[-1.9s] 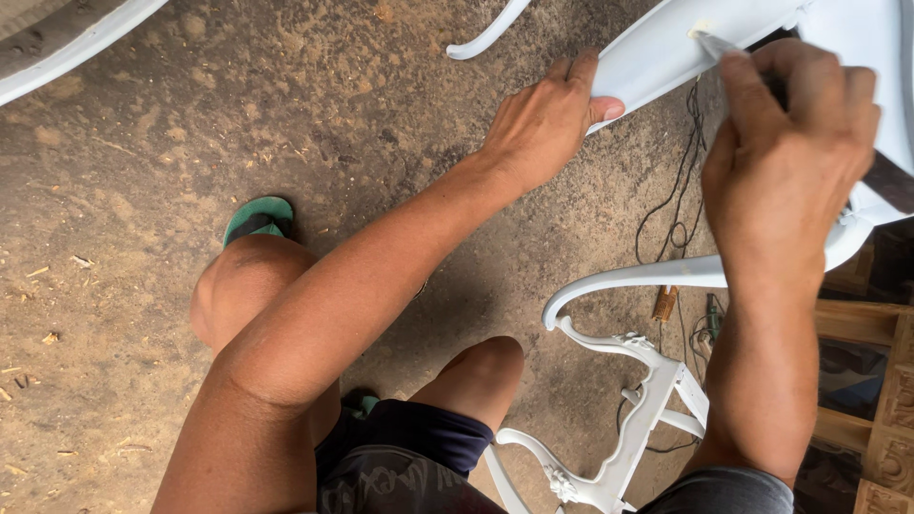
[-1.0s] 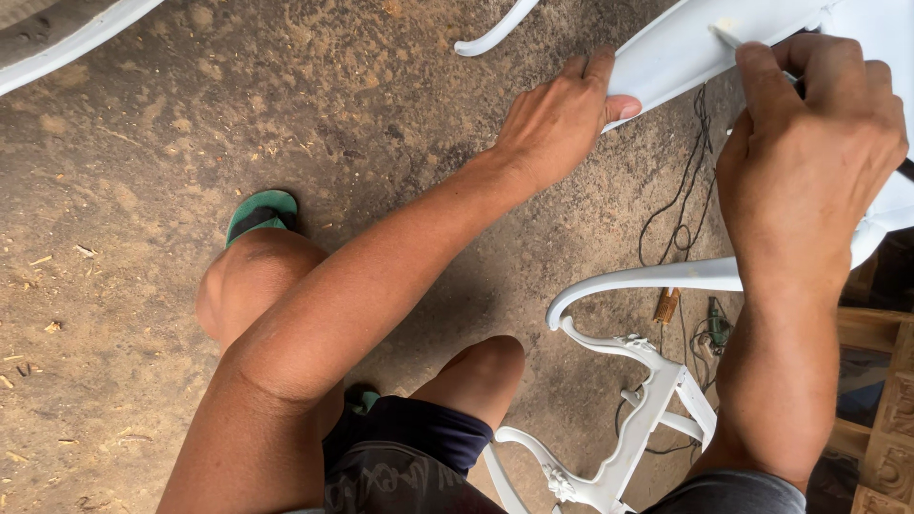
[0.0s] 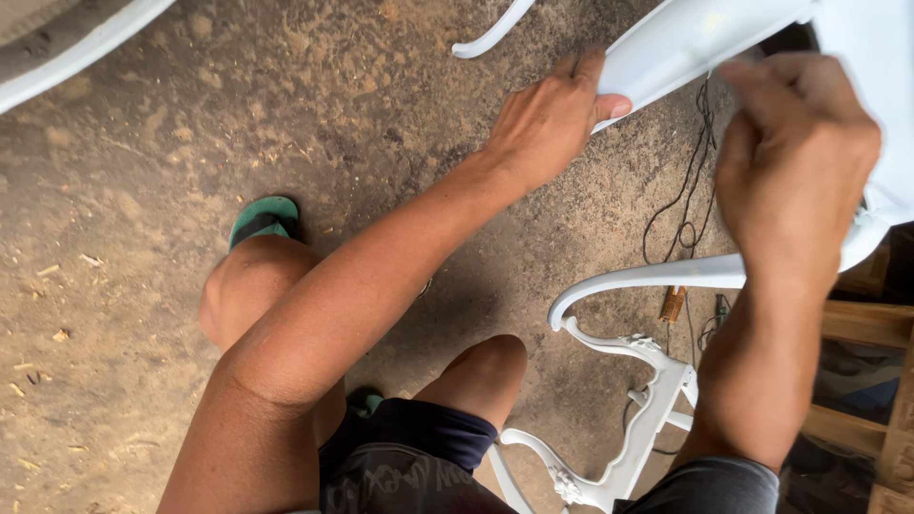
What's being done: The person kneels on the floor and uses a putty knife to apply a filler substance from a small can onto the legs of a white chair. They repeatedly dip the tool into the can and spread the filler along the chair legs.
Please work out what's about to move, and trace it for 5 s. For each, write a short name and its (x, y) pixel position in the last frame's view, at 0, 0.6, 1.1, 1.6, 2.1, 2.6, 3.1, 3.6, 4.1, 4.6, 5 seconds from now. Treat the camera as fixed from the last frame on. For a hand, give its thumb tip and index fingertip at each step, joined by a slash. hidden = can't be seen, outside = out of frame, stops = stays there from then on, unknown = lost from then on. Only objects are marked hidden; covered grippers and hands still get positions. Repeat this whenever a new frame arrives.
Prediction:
small metal putty knife: (771, 77) (720, 113) (731, 103) (738, 99) (734, 101) (725, 94) (726, 76) (717, 90) (722, 125) (702, 145) (700, 146)
left hand: (624, 100)/(594, 51) (628, 109)/(600, 41) (620, 113)/(600, 64) (622, 110)/(607, 66) (625, 106)/(609, 58) (631, 108)/(614, 54) (630, 105)/(613, 48) (633, 102)/(616, 43) (623, 120)/(618, 38) (615, 127)/(612, 40) (614, 124)/(614, 37)
right hand: (768, 121)/(742, 80) (707, 120)/(693, 95) (712, 130)/(686, 88) (723, 121)/(702, 91) (730, 140)/(699, 102) (733, 127)/(696, 94) (739, 133)/(700, 93) (745, 132)/(705, 94) (704, 149)/(678, 104) (689, 147)/(668, 101) (681, 157)/(657, 113)

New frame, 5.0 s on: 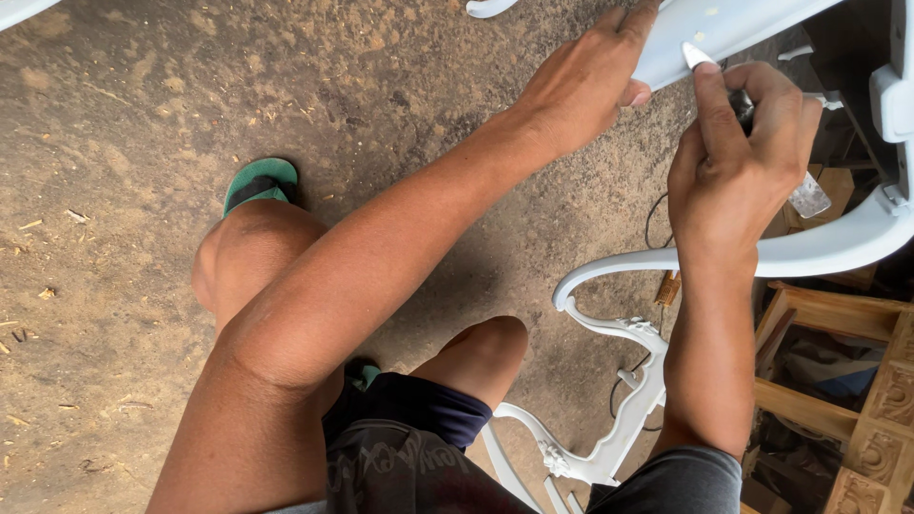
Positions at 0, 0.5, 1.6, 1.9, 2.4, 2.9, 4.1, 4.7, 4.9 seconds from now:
small metal putty knife: (745, 117) (736, 120) (740, 86) (731, 62) (749, 55) (741, 73) (731, 86) (750, 85) (720, 94)
left hand: (643, 91)/outside (643, 93)/outside (643, 81)/(627, 61) (650, 73)/(636, 59) (653, 70)/(641, 55) (654, 78)/(638, 59) (660, 75)/(645, 56) (660, 70)/(642, 54) (661, 75)/(641, 50)
right hand: (721, 129)/(702, 76) (723, 134)/(703, 83) (737, 109)/(706, 69) (736, 90)/(703, 65) (758, 89)/(726, 56) (746, 101)/(718, 77) (732, 113)/(710, 76) (748, 113)/(708, 74) (729, 122)/(694, 86)

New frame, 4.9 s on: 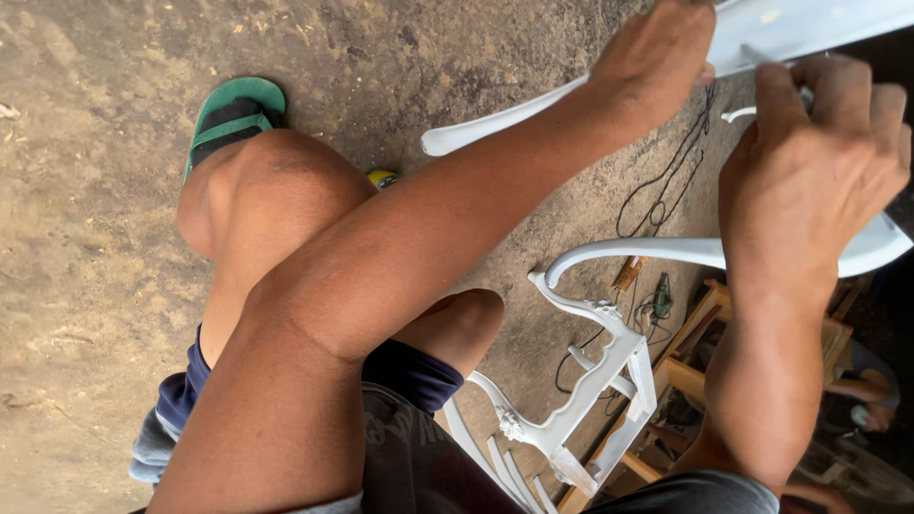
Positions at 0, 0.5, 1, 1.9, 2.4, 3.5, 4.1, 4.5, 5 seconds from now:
small metal putty knife: (804, 97) (828, 55) (882, 79) (699, 140) (688, 149) (701, 142) (711, 146) (722, 139) (720, 139)
left hand: (712, 64)/(698, 32) (713, 63)/(693, 46) (681, 64)/(683, 23) (641, 88)/(668, 36) (635, 93)/(676, 24) (634, 91)/(651, 50) (648, 82)/(665, 43) (654, 84)/(663, 46) (656, 80)/(658, 47)
right hand: (802, 128)/(780, 84) (816, 103)/(797, 56) (865, 135)/(869, 77) (671, 129)/(693, 97) (664, 141)/(689, 104) (676, 140)/(696, 90) (687, 146)/(705, 95) (705, 121)/(727, 77) (697, 136)/(717, 79)

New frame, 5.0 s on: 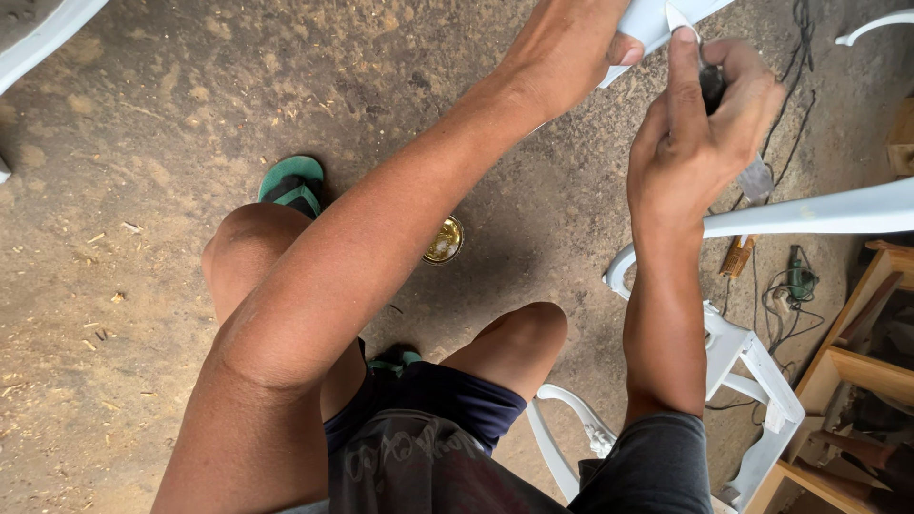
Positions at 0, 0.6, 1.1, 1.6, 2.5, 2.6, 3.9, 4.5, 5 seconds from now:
small metal putty knife: (711, 89) (708, 98) (689, 92) (692, 94) (706, 86) (705, 88) (700, 94) (681, 148) (552, 204)
left hand: (639, 47)/(632, 13) (629, 51)/(628, 12) (626, 54)/(623, 27) (626, 51)/(623, 24) (628, 52)/(624, 25) (627, 51)/(625, 24) (622, 47)/outside (637, 47)/outside (629, 18)/outside
right hand: (690, 92)/(680, 29) (697, 95)/(683, 33) (674, 89)/(667, 27) (676, 95)/(658, 40) (691, 89)/(675, 26) (688, 94)/(672, 29) (683, 102)/(668, 49) (691, 147)/(688, 124) (560, 198)/(570, 180)

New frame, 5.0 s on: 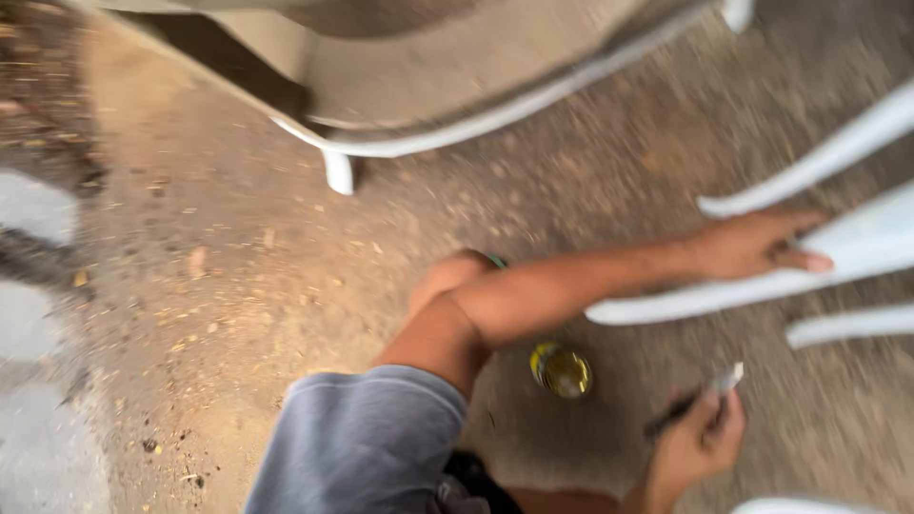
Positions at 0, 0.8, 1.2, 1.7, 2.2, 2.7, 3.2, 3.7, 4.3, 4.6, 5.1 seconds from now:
small metal putty knife: (694, 400) (653, 434) (635, 448) (797, 347) (771, 326) (798, 325) (787, 343) (789, 342) (766, 334) (745, 330) (755, 317)
left hand: (827, 272)/(836, 223) (812, 210)/(811, 162) (799, 265)/(810, 230) (770, 278)/(786, 251) (743, 290)/(761, 264) (738, 290)/(755, 267) (740, 292)/(762, 267) (744, 295)/(764, 270) (746, 295)/(768, 269) (748, 294)/(767, 269) (753, 292)/(773, 264)
right hand: (705, 398)/(723, 387) (650, 352)/(658, 347) (646, 440)/(657, 435) (791, 340)/(808, 334) (767, 317)/(788, 305) (777, 317)/(785, 306) (767, 341)/(785, 321) (774, 339)/(790, 317) (751, 326)/(769, 308) (737, 330)/(765, 319) (740, 319)/(766, 302)

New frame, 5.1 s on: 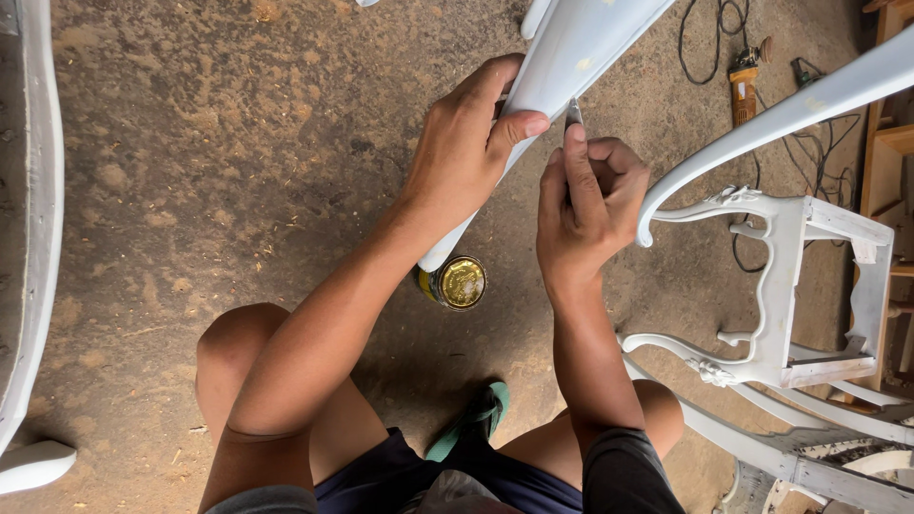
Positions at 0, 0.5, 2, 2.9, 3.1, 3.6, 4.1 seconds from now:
small metal putty knife: (574, 146) (576, 153) (568, 164) (557, 163) (583, 164) (604, 147) (616, 145)
right hand: (560, 154)/(574, 128) (565, 157)/(582, 131) (555, 166)/(577, 134) (549, 165)/(561, 136) (578, 164)/(590, 135) (586, 147)/(582, 121) (598, 144)/(590, 124)

